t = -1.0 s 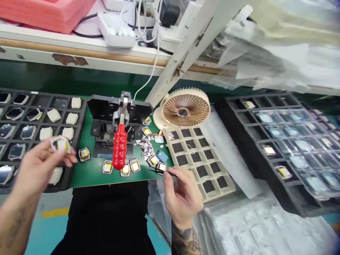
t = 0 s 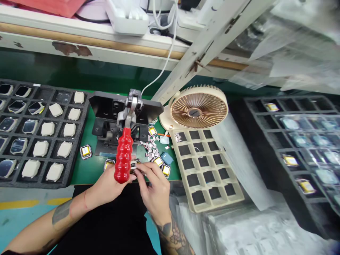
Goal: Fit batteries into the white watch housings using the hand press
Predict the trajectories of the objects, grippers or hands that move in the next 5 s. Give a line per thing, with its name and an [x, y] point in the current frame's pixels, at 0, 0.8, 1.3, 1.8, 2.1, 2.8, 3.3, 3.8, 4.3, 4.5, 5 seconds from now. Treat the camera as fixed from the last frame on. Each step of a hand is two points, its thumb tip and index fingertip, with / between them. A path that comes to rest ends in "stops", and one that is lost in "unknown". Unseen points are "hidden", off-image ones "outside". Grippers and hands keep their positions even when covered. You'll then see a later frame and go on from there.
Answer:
white watch housing with battery: [131, 169] hidden hidden [122, 167] [132, 170] [128, 166] [128, 166] [121, 170] [111, 172] [121, 170] [120, 173]
black tweezers: [144, 175] [168, 183] [158, 176] [159, 181] [161, 172] [158, 175] [158, 174] [206, 148] [158, 170] [147, 171] [142, 160]
left hand: [135, 174]/[137, 159] [135, 167]/[134, 162] [135, 169]/[136, 167] [135, 169]/[135, 166] [134, 167]/[137, 160] [123, 157]/[135, 158] [125, 156]/[135, 158] [125, 165]/[127, 159] [112, 167]/[117, 165] [121, 168]/[125, 166] [122, 171]/[125, 166]
right hand: [140, 171]/[134, 166] [154, 176]/[155, 172] [145, 172]/[142, 169] [152, 179]/[150, 176] [154, 171]/[152, 167] [152, 173]/[150, 170] [151, 174]/[149, 171] [191, 145]/[186, 145] [157, 170]/[158, 163] [150, 175]/[148, 167] [157, 171]/[155, 163]

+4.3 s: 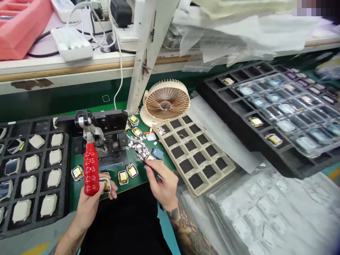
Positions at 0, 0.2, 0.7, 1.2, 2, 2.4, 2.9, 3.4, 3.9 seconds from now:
white watch housing with battery: [105, 186] [114, 180] [114, 184] [116, 183] [116, 182] [117, 178] [119, 180] [132, 190] [132, 185]
black tweezers: [150, 168] [142, 172] [136, 164] stops
left hand: [104, 181]/[110, 177] [112, 178]/[118, 175] [114, 181]/[117, 175] [117, 180]/[121, 177] [116, 178]/[119, 175] [116, 174]/[121, 173] [119, 179]/[123, 181] [131, 191]/[129, 187] [137, 188]/[129, 175]
right hand: [148, 168]/[145, 162] [144, 176]/[140, 169] [150, 169]/[146, 162] [146, 158]/[142, 154] [171, 129]/[167, 128] [135, 170]/[134, 168] [124, 182]/[126, 171] [170, 198]/[166, 183] [283, 197]/[289, 193]

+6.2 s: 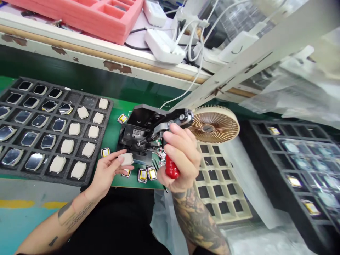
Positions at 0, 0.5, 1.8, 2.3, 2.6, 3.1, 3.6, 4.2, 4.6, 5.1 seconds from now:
white watch housing with battery: [66, 108] [66, 108] [66, 108] [66, 108] [66, 108] [65, 107] [78, 129] [145, 168] [145, 172] [146, 170]
white watch housing with battery: hidden hidden [123, 158] [83, 101] [90, 102] stops
black tweezers: [156, 169] [156, 169] [156, 169] [156, 169] [156, 169] [156, 169] [185, 188] [179, 189] [178, 176] [181, 181]
red-handled press lever: [172, 160] [243, 82] [243, 82] [179, 147] [168, 161] stops
left hand: [125, 157]/[126, 150] [127, 169]/[124, 158] [123, 162]/[125, 157] [83, 101]/[84, 98] [81, 98]/[81, 96] [65, 109]/[60, 109] [92, 136]/[90, 133] [150, 170]/[151, 164] [149, 172]/[152, 163] [153, 171]/[152, 160]
right hand: [170, 181]/[168, 153] [151, 165]/[145, 157] [141, 167]/[148, 155] [151, 154]/[181, 158] [155, 159]/[160, 150] [164, 185]/[161, 175] [187, 188]/[191, 186] [165, 182]/[170, 180] [165, 173]/[165, 173] [172, 178]/[174, 175]

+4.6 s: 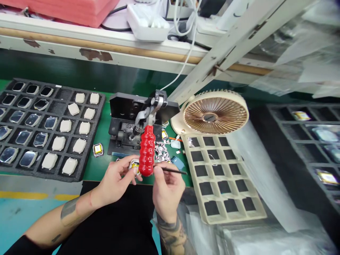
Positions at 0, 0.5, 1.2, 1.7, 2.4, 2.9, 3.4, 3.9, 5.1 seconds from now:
white watch housing with battery: [135, 166] [136, 165] [137, 169] [146, 167] [137, 166] [140, 169] [144, 173] [137, 168] [128, 170]
black tweezers: [170, 170] [174, 176] [168, 174] [177, 175] [188, 180] [158, 167] stops
left hand: [138, 167]/[143, 157] [140, 165]/[143, 153] [143, 169]/[144, 155] [142, 167]/[143, 168] [130, 164]/[127, 150] [133, 167]/[128, 156] [137, 170]/[134, 160] [131, 166]/[129, 159] [126, 166]/[125, 158]
right hand: [155, 167]/[155, 167] [163, 172]/[166, 169] [156, 173]/[158, 170] [170, 174]/[171, 172] [180, 179]/[183, 175] [163, 176]/[163, 171] [197, 146]/[194, 144] stops

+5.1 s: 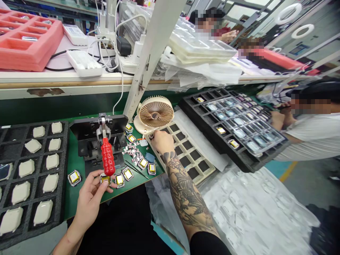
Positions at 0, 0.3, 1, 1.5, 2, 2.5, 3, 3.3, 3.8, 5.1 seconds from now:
white watch housing with battery: [105, 180] [104, 180] [106, 180] [105, 181] [119, 180] [128, 177] [133, 181] [143, 183] [149, 192] [93, 174]
white watch back cover: hidden hidden hidden hidden hidden hidden hidden hidden [248, 202] [92, 173]
left hand: [106, 179]/[105, 172] [105, 179]/[103, 174] [107, 180]/[105, 173] [105, 180]/[104, 174] [123, 185]/[123, 185] [130, 181]/[130, 182] [130, 179]/[130, 185] [134, 184]/[133, 186] [140, 192]/[132, 180] [103, 177]/[106, 166]
right hand: [157, 139]/[156, 138] [157, 139]/[156, 137] [154, 138]/[154, 137] [156, 135]/[155, 137] [139, 169]/[136, 170] [134, 174]/[130, 174] [129, 191]/[127, 178] [142, 206]/[147, 180] [237, 198]/[241, 195] [109, 179]/[105, 168]

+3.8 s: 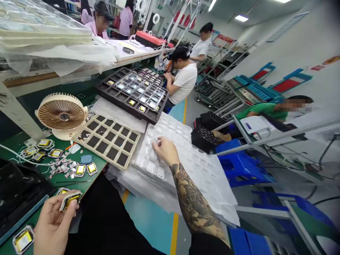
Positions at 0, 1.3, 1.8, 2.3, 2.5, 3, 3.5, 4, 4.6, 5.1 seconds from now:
white watch housing with battery: hidden hidden hidden hidden hidden [13, 203] [32, 195] outside outside outside
white watch housing with battery: [71, 200] outside outside outside outside outside outside outside hidden hidden
white watch back cover: hidden hidden hidden hidden hidden [13, 203] [32, 195] outside outside outside
white watch back cover: [156, 143] outside outside outside outside outside outside outside hidden hidden
left hand: [77, 201]/[69, 195] [0, 235]/[9, 215] [5, 240]/[2, 223] [6, 242]/outside [9, 241]/[1, 232] outside [17, 211]/[29, 197] outside outside outside
right hand: [155, 143]/[157, 139] [17, 227]/outside [9, 216]/[1, 211] outside [17, 214]/outside [27, 199]/[9, 204] [49, 192]/[23, 192] outside unknown

